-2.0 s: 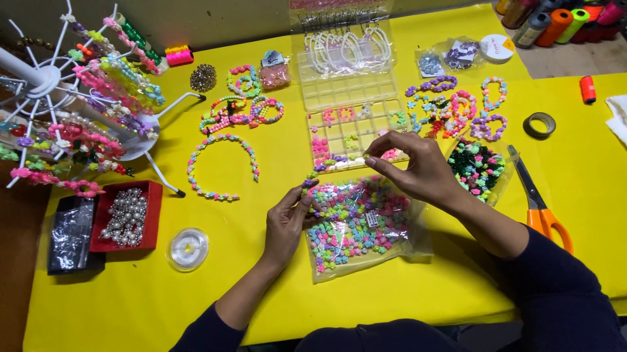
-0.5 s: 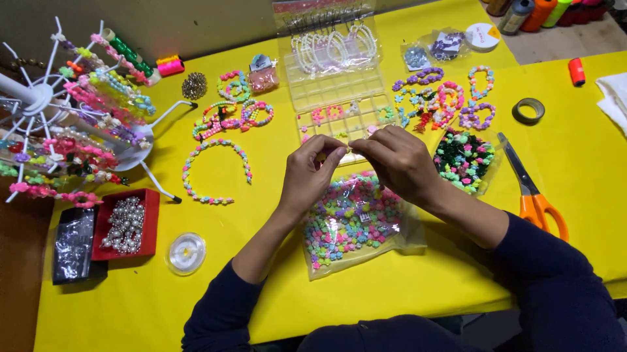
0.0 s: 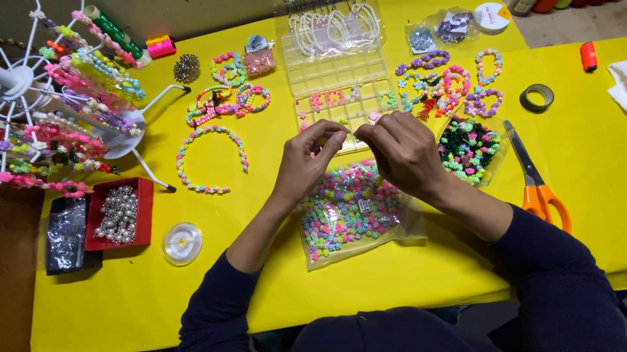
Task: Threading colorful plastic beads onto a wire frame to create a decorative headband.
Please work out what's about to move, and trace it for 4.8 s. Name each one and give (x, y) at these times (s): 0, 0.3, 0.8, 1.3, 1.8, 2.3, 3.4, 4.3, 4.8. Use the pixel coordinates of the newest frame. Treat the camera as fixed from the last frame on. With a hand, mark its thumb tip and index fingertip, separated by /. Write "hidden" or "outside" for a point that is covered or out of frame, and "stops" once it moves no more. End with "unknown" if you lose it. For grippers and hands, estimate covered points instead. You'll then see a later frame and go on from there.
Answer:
wire headband with purple and green beads: (338, 174) (337, 177) (349, 171) (349, 175) (347, 170) (348, 170) (349, 171) (335, 157) (337, 169)
clear bag of pastel beads: (355, 213) (355, 213) (354, 212) (343, 217) (340, 215) (340, 213) (339, 214) (355, 203) (362, 201)
left hand: (344, 133)/(350, 129) (319, 125)/(329, 127) (308, 124)/(315, 132) (305, 130)/(315, 134) (306, 126)/(317, 132) (306, 126)/(316, 132) (308, 128)/(317, 133) (280, 114)/(293, 119) (287, 126)/(298, 130)
right hand: (361, 133)/(358, 133) (370, 121)/(367, 121) (415, 223)/(410, 217) (363, 235)/(343, 226) (333, 248)/(318, 239) (314, 234)/(295, 225) (306, 240)/(304, 235) (381, 201)/(373, 199) (448, 185)/(450, 183)

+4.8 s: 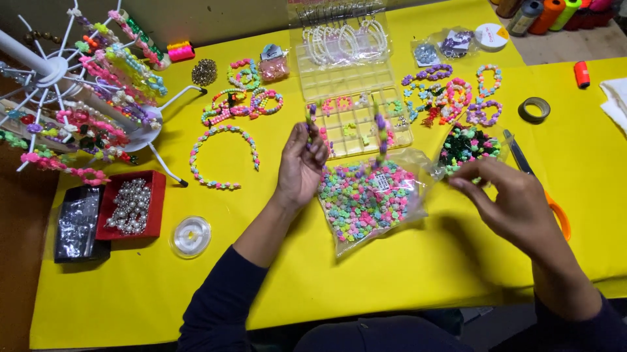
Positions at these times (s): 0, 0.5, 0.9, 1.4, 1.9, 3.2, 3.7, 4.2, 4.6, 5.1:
wire headband with purple and green beads: (348, 168) (349, 185) (346, 188) (350, 194) (349, 196) (341, 185) stops
purple bead: hidden hidden hidden hidden hidden (373, 126) (378, 121) (375, 123) (375, 124) (360, 131)
left hand: (302, 126)/(312, 130) (307, 144)/(319, 148) (310, 144)/(323, 139) (311, 151)/(320, 147) (315, 151)/(326, 149) (310, 142)/(321, 142) (311, 142)/(322, 142) (311, 143)/(323, 142) (312, 143)/(324, 141) (320, 149)/(332, 147)
right hand: (453, 184)/(455, 182) (392, 165)/(386, 161) (382, 182)/(378, 175) (385, 183)/(379, 177) (392, 126)/(388, 116) (380, 128)/(370, 124) (385, 122)/(377, 117) (382, 124)/(373, 122) (382, 126)/(374, 121) (370, 138)/(357, 125)

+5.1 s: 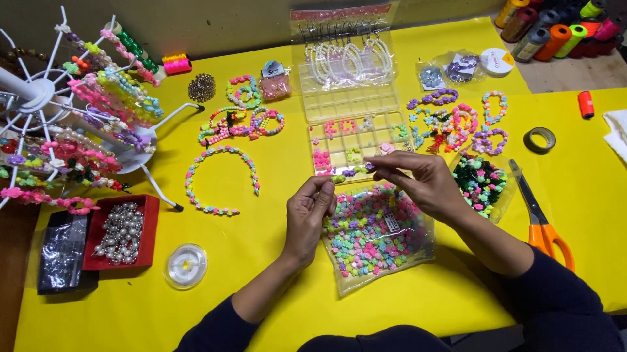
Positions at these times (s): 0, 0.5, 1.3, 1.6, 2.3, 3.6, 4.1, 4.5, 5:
left hand: (327, 184)/(339, 180) (319, 180)/(331, 180) (323, 182)/(334, 182) (322, 182)/(333, 181) (323, 181)/(333, 181) (361, 197)/(367, 186) (340, 178)/(355, 169) (357, 188)/(361, 174) (322, 171)/(333, 174)
right hand: (380, 174)/(366, 161) (397, 153)/(389, 146) (396, 154)/(387, 149) (397, 154)/(388, 148) (392, 157)/(387, 148) (374, 187)/(367, 191) (376, 184)/(371, 185) (378, 180)/(375, 182) (431, 143)/(429, 134)

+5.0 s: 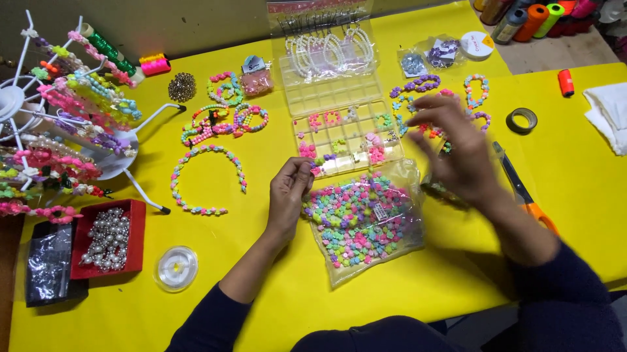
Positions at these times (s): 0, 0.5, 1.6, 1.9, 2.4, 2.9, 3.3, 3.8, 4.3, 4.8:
lime green bead: hidden hidden (352, 149) (354, 154) (350, 159) (350, 162) (341, 171) hidden hidden hidden
left hand: (307, 164)/(318, 166) (300, 167)/(308, 175) (295, 169)/(308, 171) (297, 170)/(311, 170) (300, 170)/(313, 167) (302, 171)/(314, 170) (308, 178)/(320, 177) (302, 173)/(311, 176) stops
right hand: (412, 129)/(410, 120) (477, 176)/(483, 180) (360, 153)/(351, 142) (360, 158)/(353, 147) (354, 166)/(349, 153) (353, 168)/(348, 158) (348, 174)/(344, 168) (440, 127)/(447, 115) (481, 162)/(482, 168) (393, 150)/(383, 140)

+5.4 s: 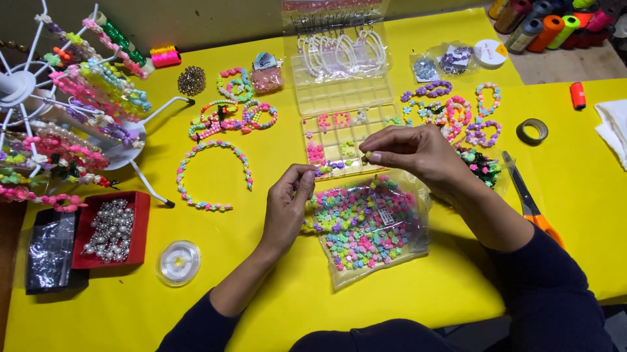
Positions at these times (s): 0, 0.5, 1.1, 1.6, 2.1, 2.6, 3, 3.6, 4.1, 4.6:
lime green bead: (367, 155) (362, 163) (363, 163) (355, 170) hidden hidden hidden hidden hidden hidden
left hand: (309, 173)/(321, 175) (311, 175)/(324, 176) (311, 177)/(324, 178) (314, 177)/(328, 176) (310, 171)/(325, 167) (306, 170)/(319, 165) (308, 171)/(320, 165) (309, 172)/(321, 168) (306, 170)/(316, 163) (293, 167)/(303, 157)
right hand: (370, 160)/(364, 149) (366, 167)/(358, 156) (366, 166)/(360, 158) (362, 174)/(355, 164) (404, 129)/(397, 121) (407, 152)/(409, 155) (409, 152)/(413, 152) (413, 156)/(417, 155) (416, 149)/(421, 149) (366, 189)/(363, 186)

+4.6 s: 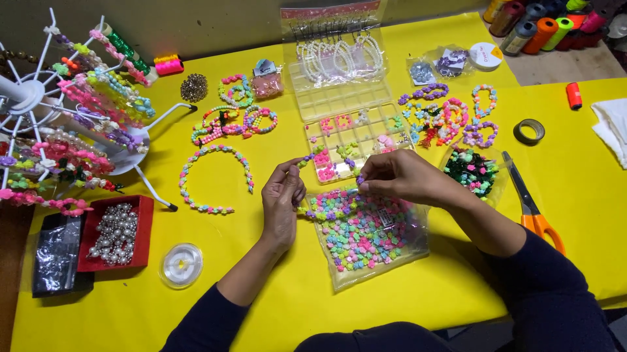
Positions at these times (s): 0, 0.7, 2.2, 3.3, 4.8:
wire headband with purple and green beads: (331, 215) (327, 205) (339, 222) (336, 228) (340, 222)
left hand: (294, 169)/(303, 160) (286, 165)/(290, 154) (316, 178)/(323, 155) (309, 174)/(320, 168) (304, 174)/(315, 177)
right hand: (365, 189)/(362, 187) (358, 176)/(354, 169) (362, 165)/(356, 163) (364, 166)/(353, 159) (473, 165)/(473, 161)

